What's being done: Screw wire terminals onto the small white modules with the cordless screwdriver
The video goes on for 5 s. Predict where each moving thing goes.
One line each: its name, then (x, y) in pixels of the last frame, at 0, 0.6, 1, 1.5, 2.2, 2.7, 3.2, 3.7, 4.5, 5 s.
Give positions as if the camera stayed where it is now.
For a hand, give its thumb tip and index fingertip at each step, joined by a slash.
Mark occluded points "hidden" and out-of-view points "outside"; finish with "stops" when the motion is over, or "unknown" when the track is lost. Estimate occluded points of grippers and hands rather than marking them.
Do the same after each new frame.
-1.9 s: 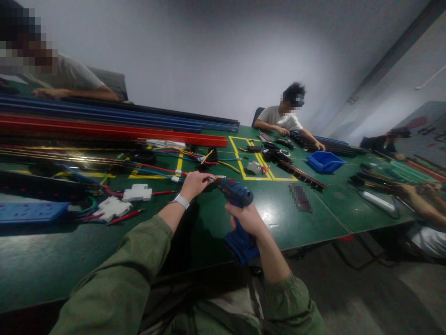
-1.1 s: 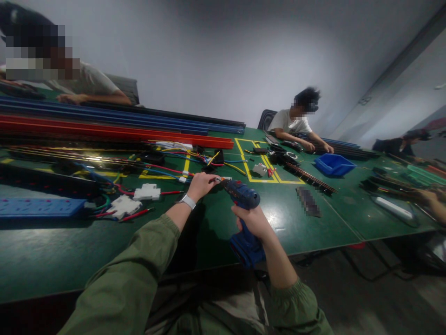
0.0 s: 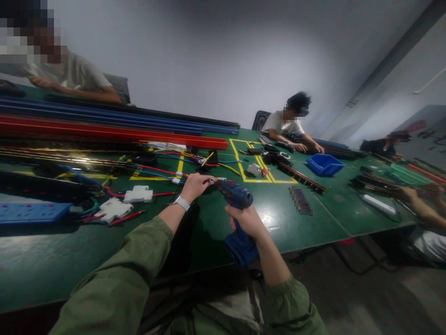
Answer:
right hand: (226, 208)/(226, 207) (227, 208)/(227, 208) (226, 209)/(227, 208) (226, 207)/(224, 206) (226, 210)/(231, 213) stops

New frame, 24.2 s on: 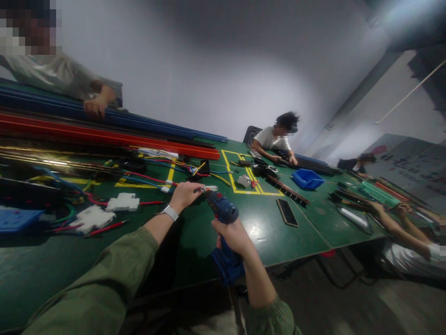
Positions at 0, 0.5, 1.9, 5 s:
blue cordless screwdriver: (224, 224) (225, 225) (225, 225) (259, 197)
smartphone: (287, 213) (287, 213) (287, 213) (302, 212)
right hand: (213, 223)/(215, 225) (213, 223)/(215, 226) (213, 222)/(216, 224) (313, 211)/(300, 206)

